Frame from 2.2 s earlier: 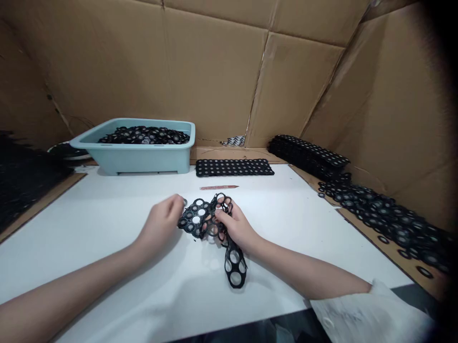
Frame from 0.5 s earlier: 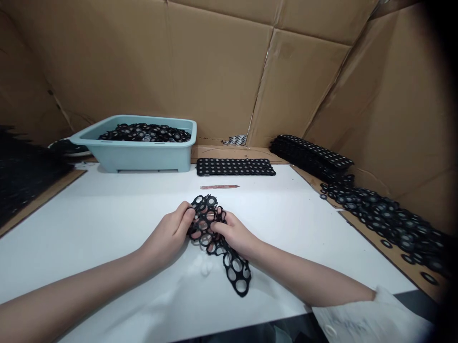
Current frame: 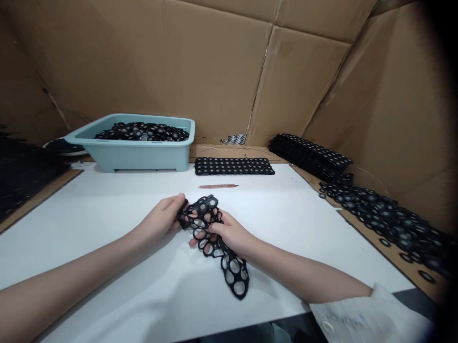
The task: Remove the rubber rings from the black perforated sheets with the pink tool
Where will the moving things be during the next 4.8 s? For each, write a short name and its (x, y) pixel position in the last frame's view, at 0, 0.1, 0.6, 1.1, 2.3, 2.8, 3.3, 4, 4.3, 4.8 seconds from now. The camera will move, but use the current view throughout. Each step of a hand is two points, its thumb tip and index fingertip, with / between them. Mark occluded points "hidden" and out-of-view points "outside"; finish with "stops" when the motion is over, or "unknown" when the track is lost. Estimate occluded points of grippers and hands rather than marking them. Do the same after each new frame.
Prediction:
black perforated rubber sheet: (215, 240) (213, 242) (214, 250) (213, 254) (211, 248) (216, 254) (215, 247) (214, 251) (213, 252) (209, 256)
handful of black rubber rings: (183, 205) (162, 187) hidden hidden hidden (157, 192) (179, 218) (182, 225) stops
left hand: (184, 192)/(183, 209) (166, 181)/(170, 194) (198, 208)/(196, 217) (202, 221)/(197, 220) (189, 198)/(190, 215) (168, 185)/(173, 189) (189, 213)/(190, 212) (199, 225)/(192, 217) (196, 218)/(196, 219) (195, 217)/(195, 219)
right hand: (206, 231)/(194, 216) (207, 235)/(195, 221) (204, 238)/(193, 222) (197, 241)/(196, 234) (202, 225)/(189, 223) (200, 228)/(198, 229) (206, 216)/(202, 219) (202, 227)/(191, 225) (203, 221)/(197, 222) (202, 236)/(198, 215)

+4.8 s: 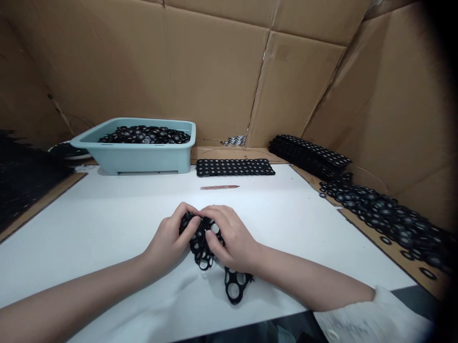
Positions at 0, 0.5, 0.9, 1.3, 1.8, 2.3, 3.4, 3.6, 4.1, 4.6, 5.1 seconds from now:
black perforated rubber sheet: (213, 255) (223, 260) (222, 267) (225, 274) (225, 270) (223, 270) (225, 268) (227, 273) (217, 259) (221, 249) (220, 260)
handful of black rubber rings: (185, 222) (158, 192) hidden hidden hidden hidden hidden (193, 236) (180, 222) (168, 209) (178, 226)
left hand: (199, 218)/(198, 219) (165, 185)/(170, 190) (197, 210)/(199, 216) (216, 252)/(205, 230) (207, 227)/(204, 227) (197, 213)/(204, 229) (201, 226)/(205, 233) (207, 234)/(202, 237) (200, 213)/(196, 233) (165, 194)/(171, 203) (187, 222)/(188, 218)
right hand: (206, 235)/(201, 215) (204, 231)/(209, 239) (204, 235)/(197, 235) (208, 243)/(201, 240) (209, 236)/(205, 240) (206, 234)/(202, 239) (200, 237)/(209, 226) (200, 242)/(207, 229) (196, 238)/(204, 232) (204, 220)/(203, 229) (200, 227)/(205, 242)

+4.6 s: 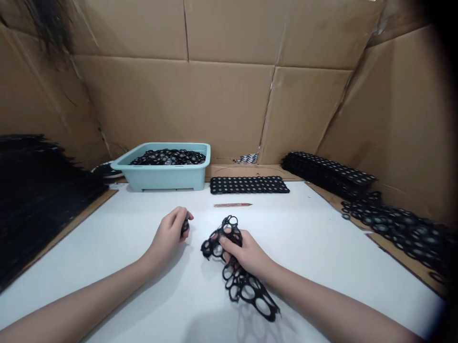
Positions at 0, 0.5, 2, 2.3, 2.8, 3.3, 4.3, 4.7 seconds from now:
black perforated rubber sheet: (235, 269) (234, 281) (225, 266) (227, 259) (242, 252) (233, 251) (224, 228) (227, 232)
handful of black rubber rings: (185, 225) (193, 242) (196, 259) (193, 251) (173, 215) (184, 141) (190, 138) hidden
left hand: (183, 210)/(188, 219) (202, 238)/(203, 234) (212, 257)/(211, 265) (210, 240)/(206, 257) (176, 204)/(178, 214) (189, 134)/(193, 137) (195, 124)/(193, 127) (198, 123)/(196, 125)
right hand: (218, 237)/(217, 247) (215, 244)/(219, 261) (213, 251)/(215, 269) (214, 245)/(215, 254) (225, 225)/(228, 233) (222, 230)/(224, 237) (221, 226)/(222, 234) (231, 212)/(219, 225)

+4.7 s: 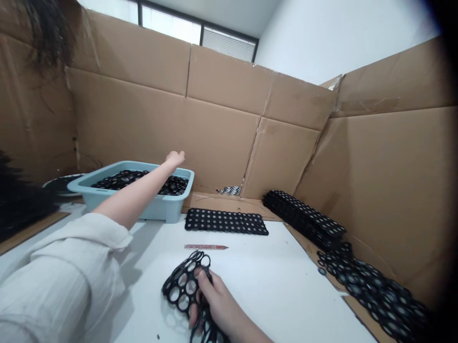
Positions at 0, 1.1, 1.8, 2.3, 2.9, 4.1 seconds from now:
black perforated rubber sheet: (192, 295) outside (186, 336) (185, 327) (183, 324) (188, 328)
small bunch of black rubber rings: hidden hidden (150, 228) (178, 248) (179, 256) (179, 257)
left hand: (187, 153)/(184, 154) (188, 271)/(192, 259) (154, 230)/(158, 234) (180, 249)/(180, 253) (187, 258)/(191, 258) (186, 257)/(186, 260)
right hand: (200, 268)/(185, 282) (185, 275)/(180, 278) (183, 260)/(180, 263) (192, 251)/(200, 249) (192, 256)/(192, 249) (185, 255)/(182, 258)

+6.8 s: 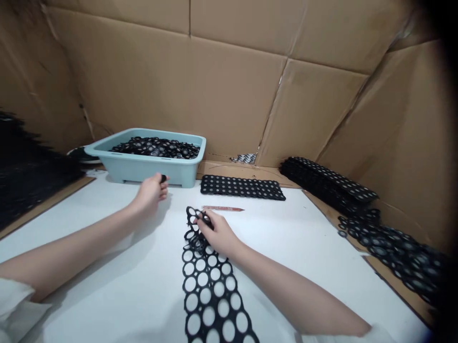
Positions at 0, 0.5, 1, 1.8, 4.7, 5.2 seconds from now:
black perforated rubber sheet: (210, 282) (204, 271) (205, 278) (102, 256) hidden hidden
left hand: (166, 175)/(172, 184) (184, 146)/(185, 145) (199, 214)/(202, 210) (20, 226)/(46, 210) unknown
right hand: (198, 221)/(196, 225) (195, 225)/(195, 231) (192, 230)/(189, 227) (180, 263)/(178, 252) unknown

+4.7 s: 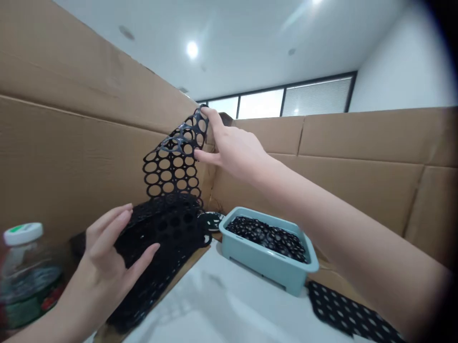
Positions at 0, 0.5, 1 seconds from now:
black perforated rubber sheet: (174, 167) (134, 145) (144, 192)
right hand: (193, 151)/(204, 112) (146, 116)/(160, 85) (199, 186)/(190, 164)

